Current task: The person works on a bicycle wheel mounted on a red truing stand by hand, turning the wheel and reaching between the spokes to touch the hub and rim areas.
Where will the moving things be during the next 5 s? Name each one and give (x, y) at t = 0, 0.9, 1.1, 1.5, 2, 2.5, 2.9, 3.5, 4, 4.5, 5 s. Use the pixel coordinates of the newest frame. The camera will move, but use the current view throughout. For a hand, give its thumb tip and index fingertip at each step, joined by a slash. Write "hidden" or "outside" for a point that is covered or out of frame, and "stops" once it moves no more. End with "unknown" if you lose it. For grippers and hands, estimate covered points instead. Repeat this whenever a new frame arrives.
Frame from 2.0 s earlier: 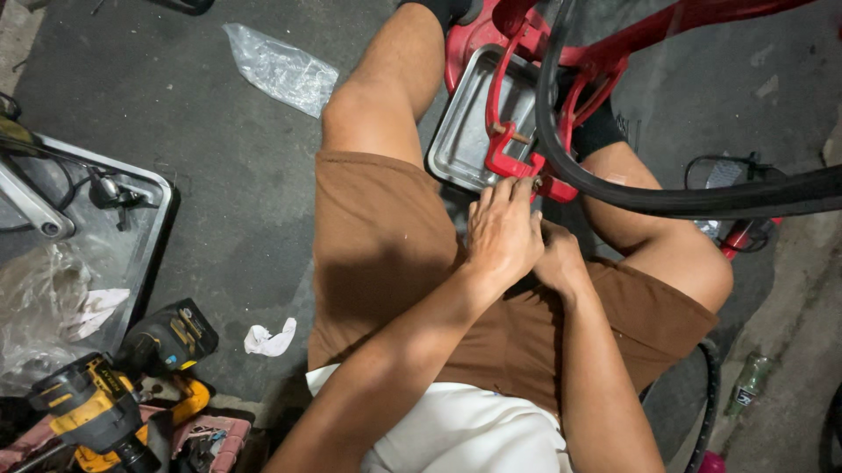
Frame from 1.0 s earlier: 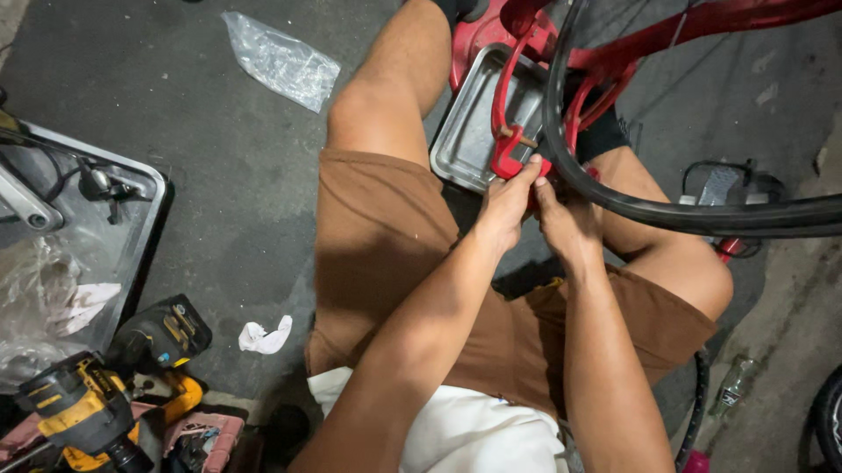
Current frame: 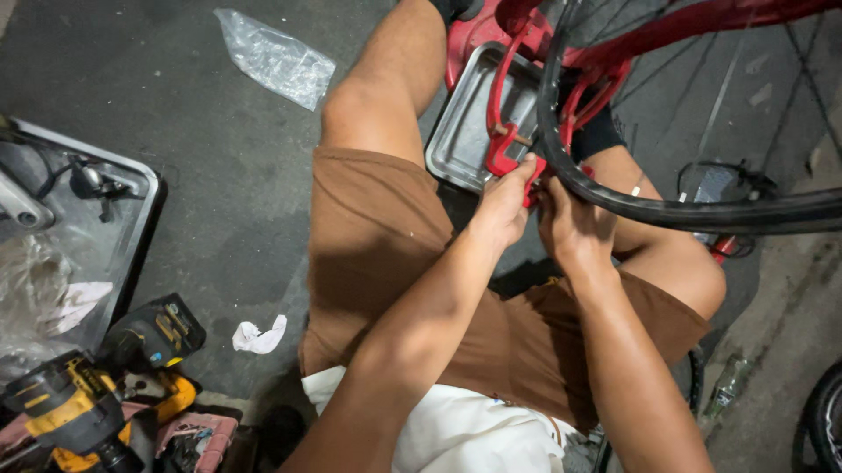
black spoked bicycle wheel: (684, 112) (695, 104) (691, 104) (695, 97) (691, 92) (688, 100) (691, 101) (690, 107) (680, 104) (661, 125) (609, 133)
small round metal spoke wrench: hidden hidden hidden hidden hidden hidden hidden hidden hidden (567, 239) (541, 188)
left hand: (531, 155)/(537, 154) (604, 232)/(590, 192) (619, 223)/(655, 187) (544, 189)/(546, 155) (554, 183)/(572, 150) (636, 241)/(642, 186) (614, 220)/(633, 186) (693, 254)/(731, 213) (688, 233)/(738, 193) (534, 214)/(558, 188) (528, 213)/(521, 158)
right hand: (548, 192)/(551, 178) (539, 199)/(541, 186) (538, 209)/(543, 193) (517, 230)/(516, 222) (509, 233)/(510, 228) (501, 231)/(505, 229) (499, 230)/(505, 230) (494, 233)/(499, 235) (503, 251)/(506, 239) (546, 242)/(550, 229) (551, 189)/(540, 171)

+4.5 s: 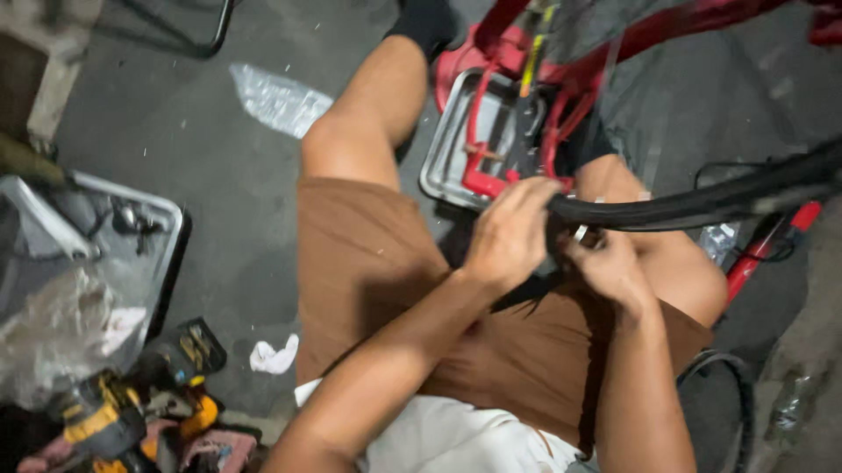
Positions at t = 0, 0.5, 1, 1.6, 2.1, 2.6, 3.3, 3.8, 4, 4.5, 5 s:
black spoked bicycle wheel: (671, 112) (632, 123) (481, 50) (485, 38) (499, 64) (604, 122) (611, 129) stops
small round metal spoke wrench: (585, 236) (550, 186) (506, 159) (499, 156) (508, 145) (499, 151) (486, 159) stops
left hand: (536, 212)/(557, 184) (534, 212)/(522, 157) (509, 191)/(513, 180) (519, 188)/(516, 147) (504, 200)/(493, 172) (515, 198)/(516, 142) (524, 204)/(494, 135) (531, 201)/(496, 142) (526, 210)/(504, 158) (528, 213)/(497, 152) (512, 205)/(501, 162)
right hand: (563, 241)/(568, 227) (560, 187)/(550, 169) (516, 161)/(509, 146) (510, 154)/(501, 136) (485, 154)/(488, 144) (490, 154)/(486, 146) (496, 163)/(490, 150) (494, 167)/(486, 149) (501, 164)/(494, 146) (501, 158)/(493, 155) (495, 163)/(485, 154)

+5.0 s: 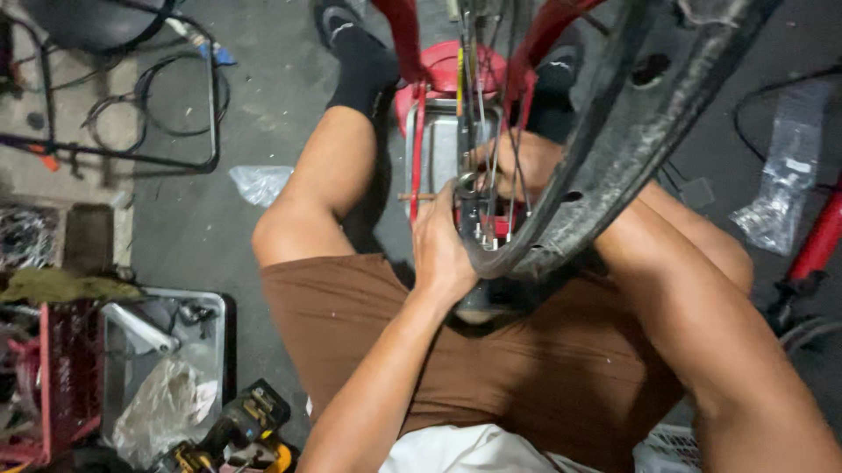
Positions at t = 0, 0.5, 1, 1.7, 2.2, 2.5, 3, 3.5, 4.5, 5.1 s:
black spoked bicycle wheel: (579, 125) (572, 121) (546, 120) (561, 122) (552, 119) (563, 119) (587, 117) (613, 126) (612, 119) (606, 114)
small round metal spoke wrench: (470, 181) hidden hidden (482, 172) (472, 181) (477, 177) (480, 176) (489, 185) (494, 173) (493, 174)
left hand: (487, 231)/(467, 191) (496, 237)/(467, 180) (488, 215)/(458, 182) (495, 221)/(474, 179) (497, 213)/(456, 170) (497, 221)/(467, 179) (494, 222)/(460, 173) (494, 221)/(477, 186) (500, 229)/(469, 177) (495, 224)/(471, 182)
right hand: (478, 183)/(469, 175) (493, 148)/(478, 148) (508, 166)/(489, 160) (491, 174)/(482, 158) (476, 183)/(469, 169) (481, 182)/(477, 170) (478, 190)/(477, 175) (492, 184)/(489, 183) (501, 170)/(492, 169) (487, 190)/(484, 182)

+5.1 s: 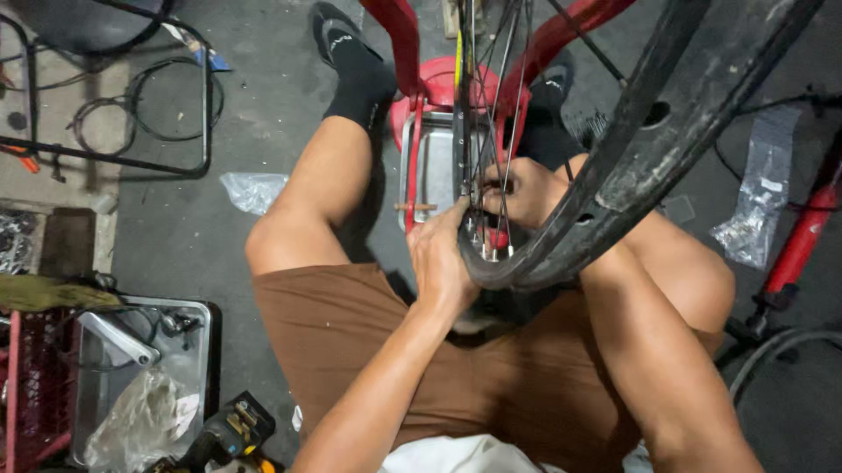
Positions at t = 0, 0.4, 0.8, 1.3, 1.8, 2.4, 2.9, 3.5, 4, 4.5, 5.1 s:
black spoked bicycle wheel: (592, 131) (607, 138) (606, 144) (621, 140) (631, 159) (629, 155) (581, 150) (629, 129) (678, 148) (431, 122) (406, 103)
small round metal spoke wrench: (484, 188) (484, 185) (473, 193) (486, 184) (636, 201) hidden hidden hidden (564, 204) (503, 192) (484, 188)
left hand: (488, 237)/(464, 195) (490, 234)/(466, 191) (491, 233)/(448, 182) (498, 251)/(457, 194) (693, 296)/(700, 247) (614, 289)/(591, 225) (631, 302)/(586, 221) (580, 235)/(525, 172) (550, 285)/(515, 214) (528, 237)/(487, 204) (516, 232)/(484, 189)
right hand: (479, 203)/(475, 195) (481, 193)/(484, 188) (471, 199)/(467, 189) (480, 203)/(470, 183) (591, 232)/(589, 211) (651, 225)/(643, 199) (685, 257)/(679, 199) (615, 219)/(618, 192) (565, 212)/(562, 193) (505, 208)/(501, 183) (475, 206)/(481, 183)

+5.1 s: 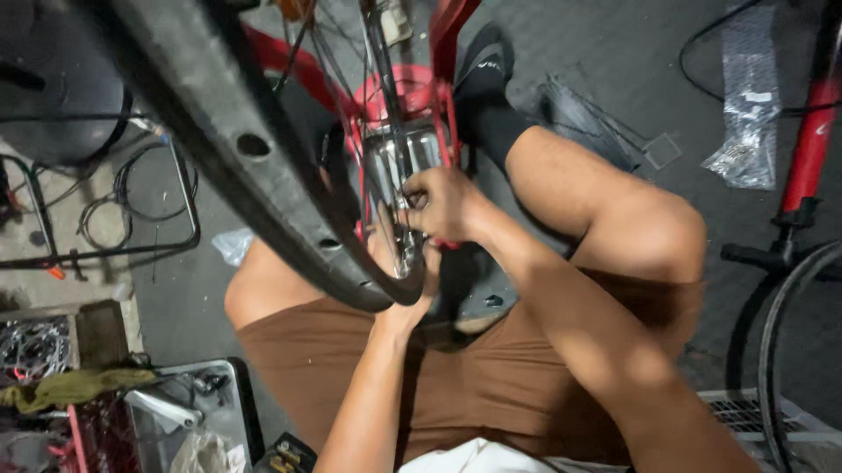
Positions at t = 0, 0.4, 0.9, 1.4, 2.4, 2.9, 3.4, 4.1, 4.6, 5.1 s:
black spoked bicycle wheel: (296, 145) (303, 139) (299, 142) (339, 143) (519, 119) (532, 124) (540, 125) stops
small round metal spoke wrench: (412, 200) (418, 190) (412, 187) (422, 192) (452, 188) (444, 188) (443, 197) stops
left hand: (433, 240)/(393, 206) (435, 243)/(406, 203) (437, 237)/(399, 195) (443, 237)/(416, 205) (450, 231)/(416, 199) (452, 237)/(415, 195) (451, 239)/(423, 206) (462, 239)/(428, 201) (448, 235)/(406, 195) (454, 234)/(424, 199)
right hand: (406, 219)/(410, 195) (424, 188)/(421, 180) (413, 204)/(397, 195) (421, 216)/(409, 198) (450, 199)/(449, 180) (445, 186)/(449, 196) (446, 194)/(443, 186) (441, 203)/(434, 202) (451, 205)/(448, 203) (437, 201)/(434, 203)

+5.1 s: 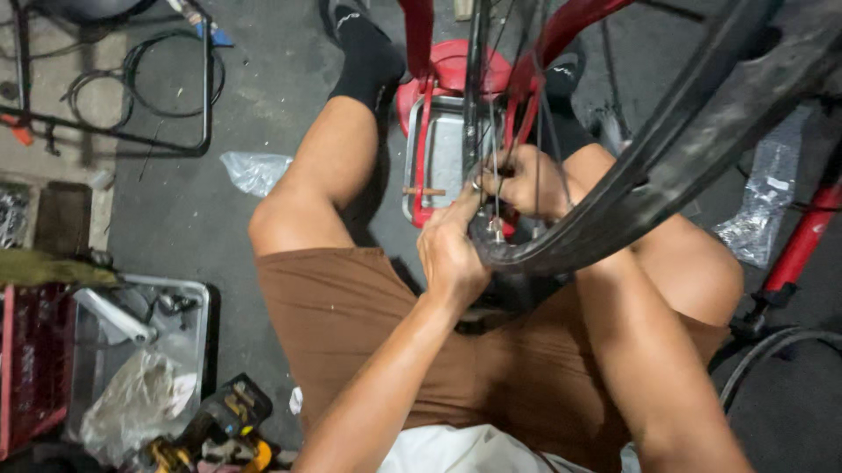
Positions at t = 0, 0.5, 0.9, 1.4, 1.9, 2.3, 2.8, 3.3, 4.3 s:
black spoked bicycle wheel: (625, 125) (621, 121) (614, 122) (624, 124) (624, 132) (604, 127) (593, 125) (589, 125) (583, 131)
left hand: (497, 218)/(476, 175) (494, 221)/(468, 176) (499, 227)/(464, 164) (497, 220)/(449, 167) (500, 226)/(463, 178) (487, 212)/(466, 164) (488, 219)/(449, 170) (489, 226)/(460, 184) (498, 223)/(434, 170)
right hand: (479, 181)/(473, 182) (491, 181)/(489, 180) (486, 185)/(474, 174) (478, 188)/(467, 183) (492, 202)/(481, 182) (491, 190)/(497, 157) (473, 193)/(466, 174) (479, 183)/(470, 172) (476, 186)/(465, 175)

